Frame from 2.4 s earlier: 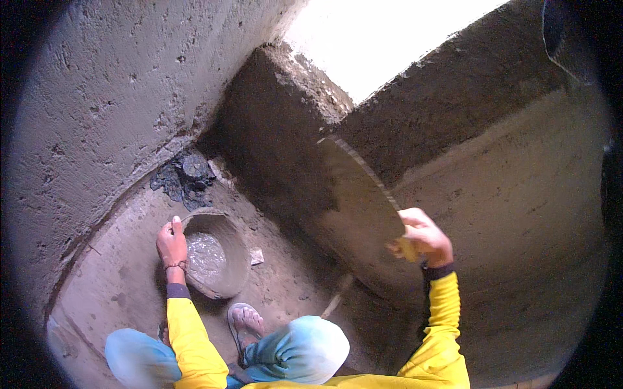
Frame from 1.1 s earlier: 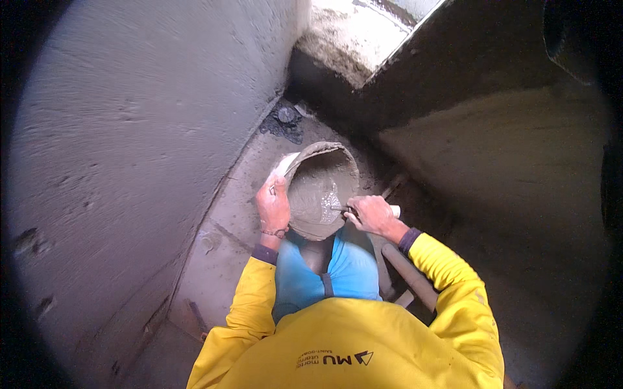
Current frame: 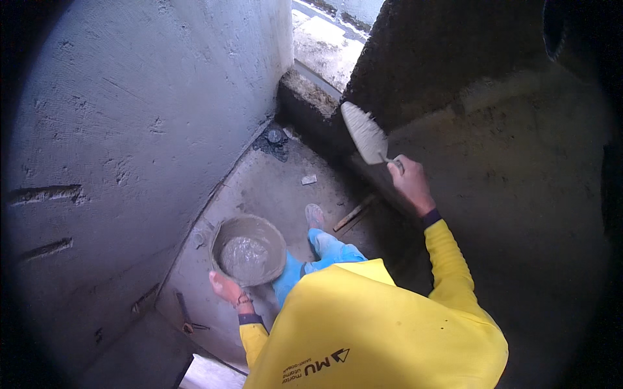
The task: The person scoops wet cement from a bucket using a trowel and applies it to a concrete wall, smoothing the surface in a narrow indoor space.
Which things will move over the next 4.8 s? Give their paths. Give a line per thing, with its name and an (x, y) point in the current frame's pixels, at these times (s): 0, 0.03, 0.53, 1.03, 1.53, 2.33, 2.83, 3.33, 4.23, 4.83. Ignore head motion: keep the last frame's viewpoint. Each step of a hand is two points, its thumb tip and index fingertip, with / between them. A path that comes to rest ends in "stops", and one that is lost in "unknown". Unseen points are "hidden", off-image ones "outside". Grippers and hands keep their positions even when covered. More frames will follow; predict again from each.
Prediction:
cement-coated plastic bucket: (248, 250) (250, 247) (285, 206) (280, 208) (247, 238) (284, 222) (282, 204) (263, 219) (277, 246) (247, 233)
pointed trowel with wooden handle: (372, 144) (366, 151) (314, 184) (305, 220) (354, 136) (314, 184) (302, 220) (369, 160) (308, 220) (306, 221)
left hand: (210, 276)/(216, 276) (212, 270)/(217, 269) (246, 202)/(247, 202) (224, 222)/(231, 219) (204, 257)/(210, 255) (247, 202)/(245, 196) (223, 210)/(233, 211) (217, 227)/(222, 225) (234, 232)/(235, 225) (197, 252)/(205, 247)
right hand: (390, 165)/(394, 168) (385, 171)/(391, 173) (325, 183)/(329, 180) (319, 227)/(324, 219) (367, 152)/(367, 156) (334, 187)/(336, 182) (325, 225)/(331, 220) (398, 179)/(398, 185) (324, 226)/(327, 217) (351, 225)/(352, 228)

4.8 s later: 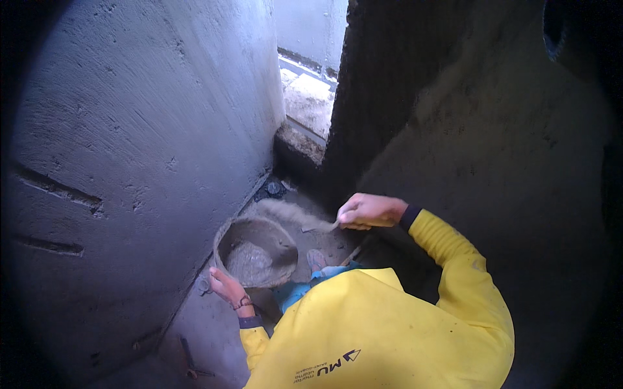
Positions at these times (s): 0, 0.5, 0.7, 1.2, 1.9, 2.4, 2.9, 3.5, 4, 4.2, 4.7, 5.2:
cement-coated plastic bucket: (256, 252) (259, 253) (274, 232) (281, 229) (287, 229) (266, 234) (262, 236) (264, 244) (259, 248) (255, 258) (248, 260) (258, 242)
pointed trowel with wooden handle: (307, 221) (340, 139) (307, 210) (292, 231) (302, 244) (334, 202) (387, 131) (417, 137) (434, 93) (389, 130) (435, 91) (468, 83)
left hand: (211, 267)/(217, 267) (218, 254)/(223, 257) (228, 231)/(234, 235) (238, 220)/(243, 225) (234, 222)/(242, 230) (217, 242)/(224, 244) (214, 249)/(222, 251) (223, 253)/(227, 255) (221, 262)/(224, 264) (218, 270)/(219, 274) (217, 274)/(216, 278) (221, 256)/(223, 258)
right hand: (344, 218)/(346, 224) (372, 159)/(376, 156) (333, 215)/(331, 208) (317, 236)/(319, 232) (329, 250)/(332, 244) (381, 208)/(378, 219) (420, 159)/(421, 160) (438, 155)/(443, 153) (453, 119)/(457, 122) (420, 135)/(421, 143) (442, 118)/(443, 125) (451, 122)/(463, 117)

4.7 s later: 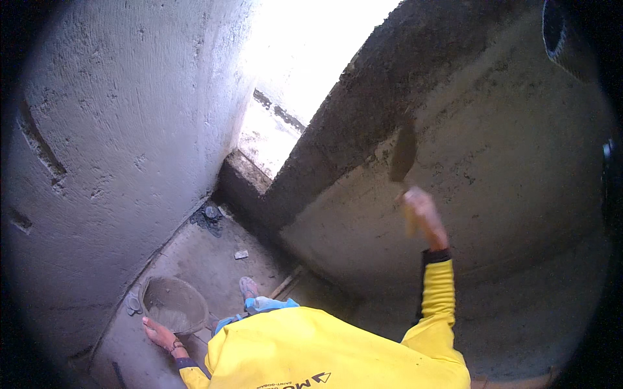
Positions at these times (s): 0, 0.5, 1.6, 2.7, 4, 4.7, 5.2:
cement-coated plastic bucket: (174, 305) (184, 289) (180, 298) (182, 295) (177, 303) (160, 299) (146, 292)
pointed trowel with wooden handle: (403, 165) (439, 161) (382, 192) (327, 244) (313, 240) (297, 262) (158, 268)
left hand: (142, 317)/(141, 318) (146, 299)/(148, 299) (145, 312)/(148, 312) (144, 315)/(149, 315) (142, 328)/(150, 332) (126, 315)/(136, 317) (106, 277)/(115, 287)
right hand: (405, 196)/(402, 203) (412, 200)/(424, 194) (360, 234)/(368, 225) (332, 262)/(337, 260) (317, 263)/(323, 258) (301, 287)/(307, 279) (188, 290)/(181, 278)

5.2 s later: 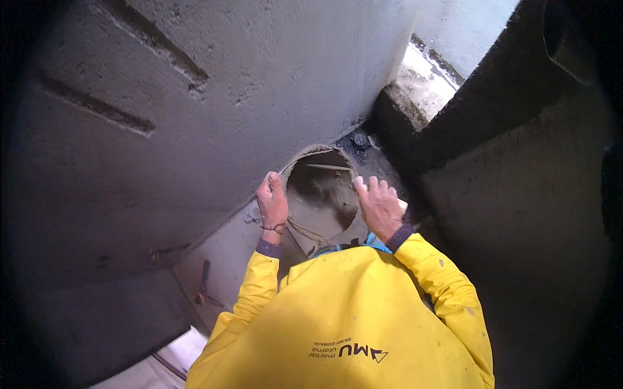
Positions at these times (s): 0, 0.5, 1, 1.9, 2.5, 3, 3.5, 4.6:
cement-coated plastic bucket: (320, 194) (319, 173) (302, 154) (351, 165) (366, 173) (366, 175) (361, 175) (388, 185)
pointed trowel with wooden handle: (340, 171) (334, 157) (312, 160) (361, 170) (387, 154) (390, 163) (367, 185) (420, 177)
left hand: (274, 171)/(276, 186) (263, 145)/(264, 164) (235, 129)/(244, 147) (310, 125)/(301, 142) (331, 132)/(322, 149) (332, 137)/(325, 153) (310, 140)/(308, 158) (365, 142)/(356, 153)
right hand: (368, 199)/(365, 185) (349, 185)/(351, 175) (336, 184)/(339, 176) (374, 193)/(377, 188) (395, 188)/(398, 180) (397, 189)/(400, 181) (388, 211)/(391, 204) (425, 197)/(428, 194)

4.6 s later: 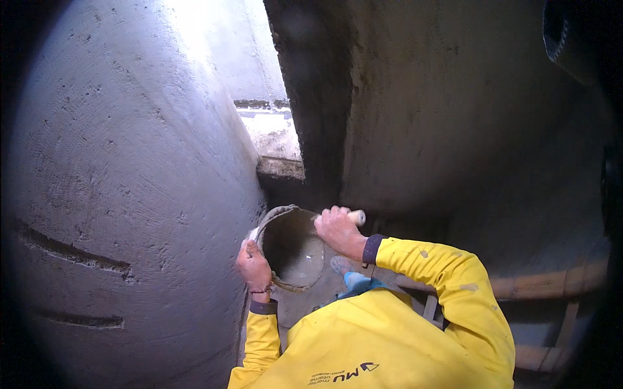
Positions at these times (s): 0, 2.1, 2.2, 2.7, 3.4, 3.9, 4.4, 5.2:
cement-coated plastic bucket: (290, 248) (271, 270) (271, 265) (260, 244) (275, 221) (253, 273) (261, 306) (244, 270)
pointed trowel with wooden handle: (311, 220) (338, 156) (332, 179) (284, 233) (293, 240) (288, 182) outside (280, 265)
left hand: (250, 239)/(255, 248) (231, 290)/(243, 294) (230, 280)/(243, 286) (209, 241)/(219, 249) (212, 221)/(224, 238) (212, 297)/(224, 299) (229, 331)/(236, 332) (174, 282)/(195, 284)
right hand: (326, 227)/(327, 223) (387, 146)/(380, 135) (379, 168)/(369, 157) (312, 234)/(303, 225) (323, 239)/(320, 229) (346, 163)/(336, 157) (407, 14)/(409, 22) (312, 271)/(303, 266)

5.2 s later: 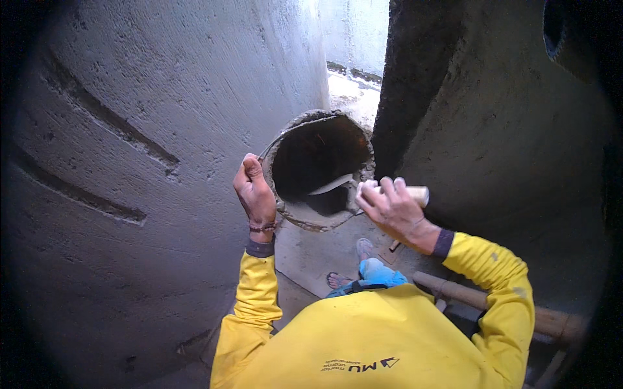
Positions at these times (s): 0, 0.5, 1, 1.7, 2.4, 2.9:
cement-coated plastic bucket: (318, 169) (321, 167) (352, 158) (372, 137) (280, 242) (293, 242)
pointed trowel with wooden handle: (346, 185) (354, 147) (382, 132) (370, 171) (435, 85) (487, 46)
left hand: (245, 155)/(260, 170) (245, 151)/(260, 163) (308, 129)/(306, 145) (313, 122)/(318, 141) (247, 246)/(250, 250) (260, 254)/(261, 259)
right hand: (371, 202)/(366, 192) (371, 173)/(371, 163) (394, 153)/(399, 147) (391, 188)/(394, 179) (485, 87)/(479, 107) (518, 61)/(518, 64)

